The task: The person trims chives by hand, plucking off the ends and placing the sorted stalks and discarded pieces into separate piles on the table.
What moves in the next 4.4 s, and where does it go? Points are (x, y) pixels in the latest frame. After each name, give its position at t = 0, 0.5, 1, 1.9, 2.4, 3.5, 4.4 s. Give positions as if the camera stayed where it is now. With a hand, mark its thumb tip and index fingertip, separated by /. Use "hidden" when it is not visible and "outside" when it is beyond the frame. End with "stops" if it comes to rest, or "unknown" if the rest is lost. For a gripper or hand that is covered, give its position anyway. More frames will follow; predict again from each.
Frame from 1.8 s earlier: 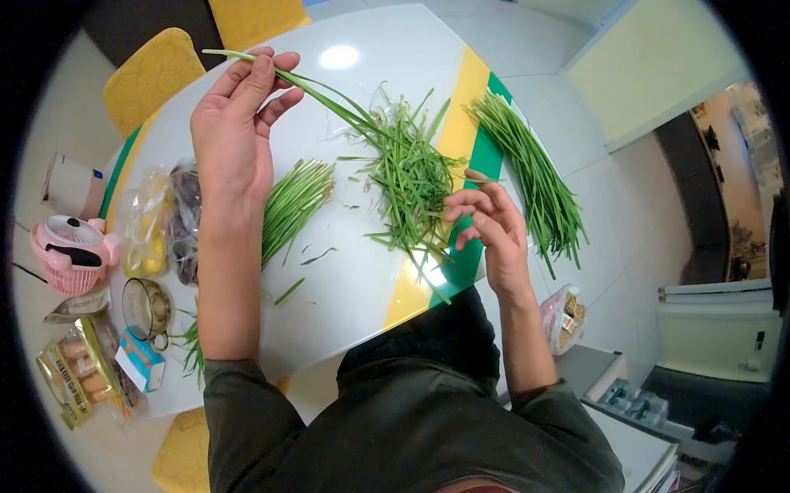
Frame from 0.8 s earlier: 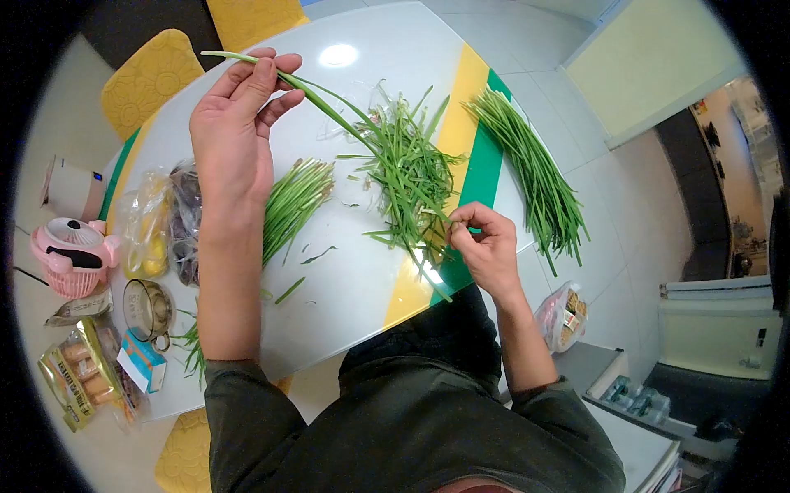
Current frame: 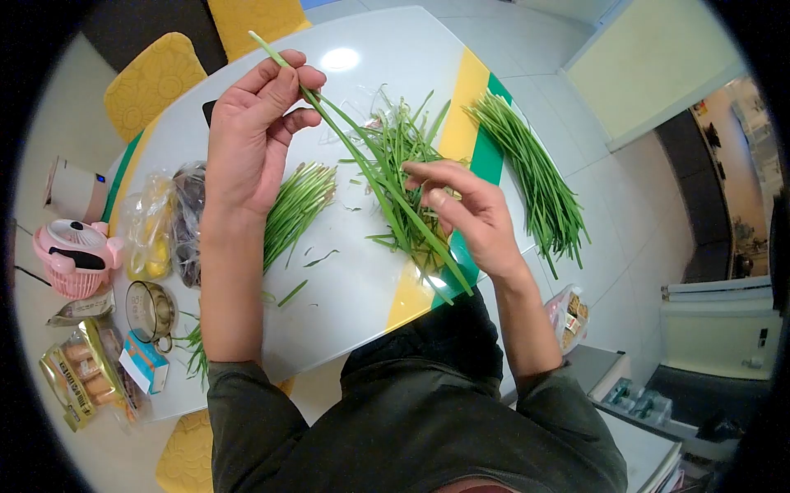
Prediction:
green chive stalk: (358, 157) (363, 155) (362, 128) (554, 147) (541, 159) hidden hidden
left hand: (286, 71)/(302, 60) (298, 75)/(311, 65) (288, 64)/(298, 56) (531, 86)/(530, 92) (517, 111)/(504, 106) (379, 125)/(386, 98) (271, 231)/(261, 221)
right hand: (429, 196)/(411, 173) (424, 213)/(417, 215) (434, 217)/(427, 192) (473, 207)/(467, 194) (476, 209)/(470, 199) (473, 207)/(467, 196) (462, 207)/(456, 201)

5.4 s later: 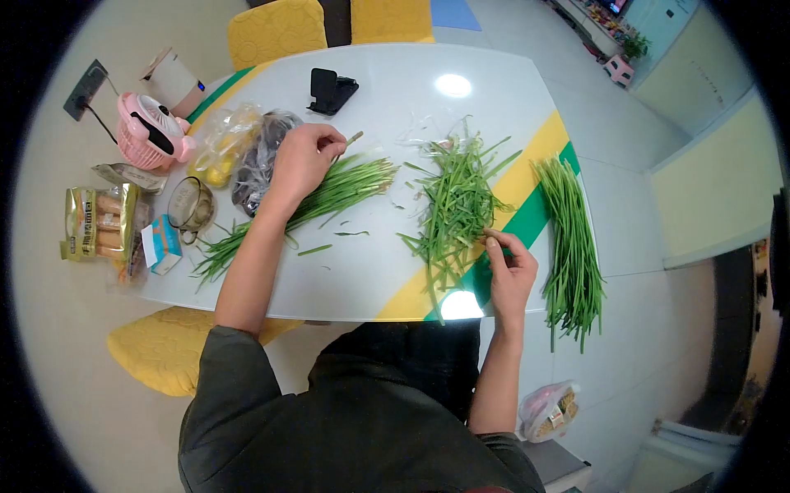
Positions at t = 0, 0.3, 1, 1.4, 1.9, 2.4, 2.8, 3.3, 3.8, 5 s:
green chive stalk: (323, 170) (310, 162) (366, 207) (406, 239) (408, 260) (397, 277) (415, 273) (418, 275) (417, 268) (427, 250)
left hand: (340, 148)/(337, 143) (324, 125)/(323, 119) unknown
right hand: (490, 243)/(487, 234) (491, 243)/(488, 234) (489, 242)/(487, 234) (494, 238)/(496, 226) (482, 213)/(480, 207) (479, 219)/(474, 218) (475, 223)/(472, 219) (477, 224)/(475, 223) (481, 224)/(479, 223) (487, 220)/(483, 222)

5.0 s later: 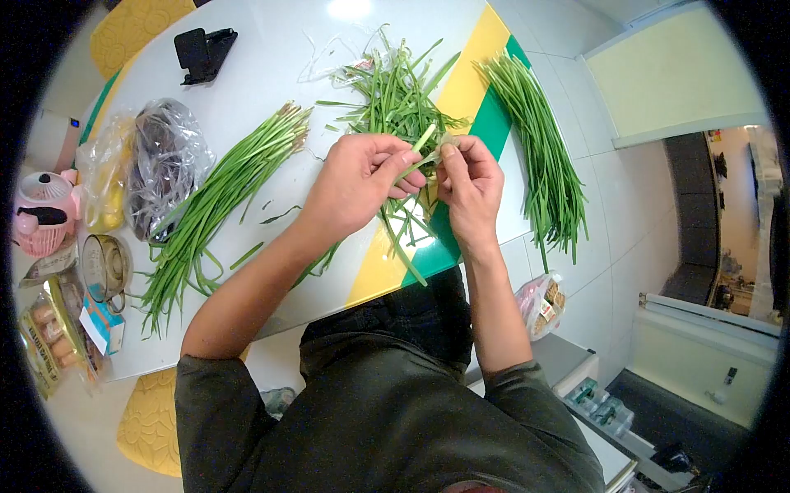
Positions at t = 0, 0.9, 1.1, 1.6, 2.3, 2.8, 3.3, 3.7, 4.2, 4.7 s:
green chive stalk: (380, 207) (331, 206) (340, 207) (409, 162) (392, 101) (393, 102) (398, 107) (373, 89) (351, 94) (311, 87)
left hand: (413, 157)/(417, 163) (318, 69)/(349, 71) (320, 70)/(350, 70) (393, 3)/(416, 7) outside outside outside outside outside outside
right hand: (446, 148)/(442, 151) (433, 147)/(429, 127) (403, 188)/(393, 172) (421, 192)/(421, 182) (443, 162)/(433, 152) (415, 161)/(424, 137) (430, 154)/(429, 152) (449, 155)/(433, 131) (402, 190)/(390, 175) (422, 229)/(419, 224)

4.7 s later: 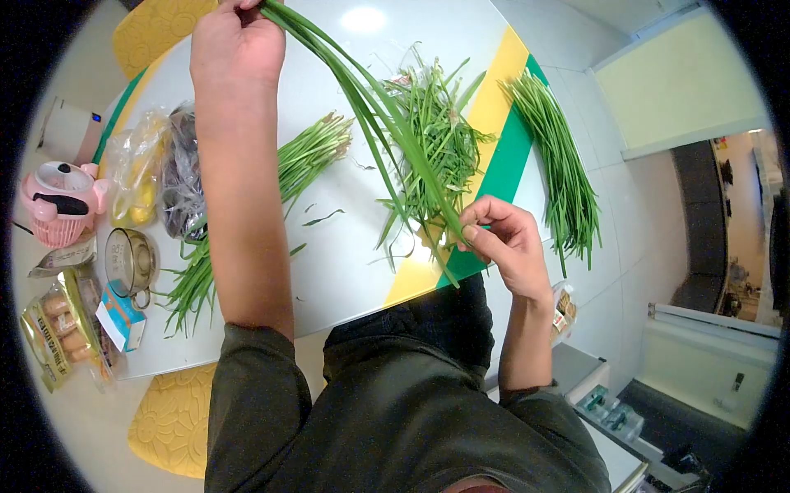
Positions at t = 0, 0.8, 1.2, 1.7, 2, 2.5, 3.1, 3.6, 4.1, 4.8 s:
green chive stalk: (377, 99) (384, 99) (380, 102) (377, 99) (373, 98) (368, 100) (367, 100) (337, 68) (292, 68) (586, 155)
left hand: outside outside outside outside (199, 1)/outside (192, 5)/outside (185, 11)/outside (169, 12)/(161, 18) (125, 47)/(119, 52) (556, 45)/(568, 56)
right hand: (466, 232)/(462, 227) (471, 221)/(458, 227) (469, 233)/(453, 239) (457, 195)/(451, 161) (429, 212)/(418, 205) (438, 227)/(430, 228) (442, 227)/(434, 236) (451, 195)/(450, 148) (504, 184)/(496, 170) (511, 200)/(503, 194)

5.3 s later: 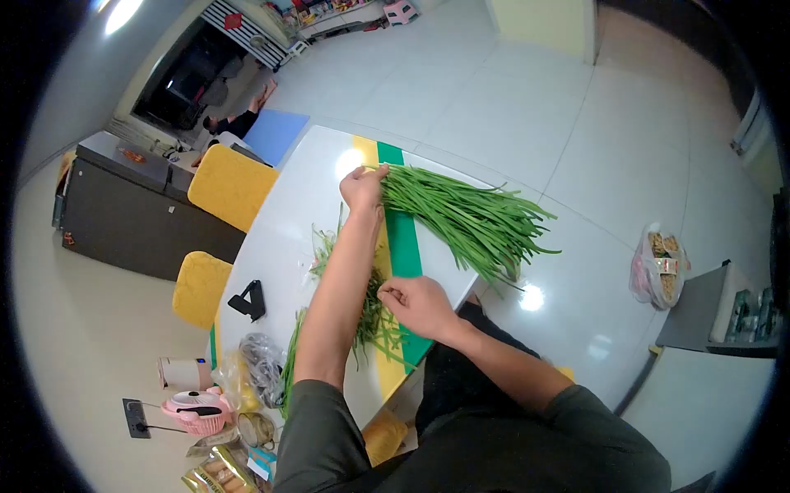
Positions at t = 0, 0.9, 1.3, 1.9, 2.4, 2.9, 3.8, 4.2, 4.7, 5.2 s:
green chive stalk: hidden hidden hidden (229, 361) (249, 331) (242, 318) (265, 322) (272, 326) (282, 327) (282, 323)
left hand: (380, 165)/(372, 169) (254, 320)/(245, 310) (287, 340)/(282, 336) (197, 331)/(198, 328) (229, 293)/(225, 289) (226, 291)/(220, 285) (248, 286)/(252, 278) (255, 284)/(255, 279) (265, 284)/(266, 279) (259, 281)/(268, 273)
right hand: (386, 295)/(387, 296) (380, 295)/(381, 295) (380, 297)/(380, 297) (379, 300)/(377, 297) (336, 289)/(338, 286) (225, 273)/(226, 268) (251, 264)/(253, 264) (252, 268)/(254, 266) (266, 262)/(268, 264) (266, 260)/(269, 263)

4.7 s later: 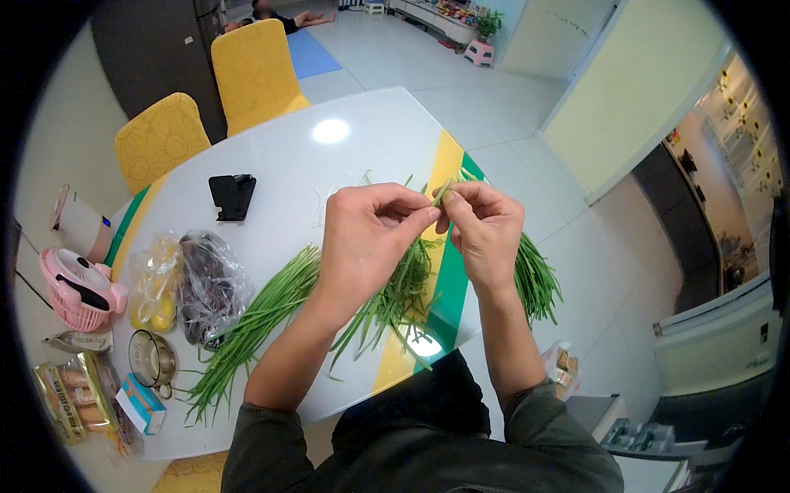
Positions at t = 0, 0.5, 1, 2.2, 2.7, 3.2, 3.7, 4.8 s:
green chive stalk: (397, 271) (405, 268) (394, 264) (398, 266) (391, 261) (397, 252) (394, 259) (393, 227)
left hand: (431, 213)/(428, 208) (431, 206)/(435, 205) (415, 199)/(419, 196) (428, 226)/(426, 221) (409, 194)/(412, 183) (403, 184)/(411, 174) (419, 208)/(423, 194) (370, 158)/(375, 160)
right hand: (447, 194)/(438, 194) (456, 193)/(446, 196) (428, 262)/(412, 246) (436, 203)/(433, 210) (423, 224)/(406, 216) (402, 257)/(396, 257) (442, 192)/(437, 185) (412, 251)/(397, 253)

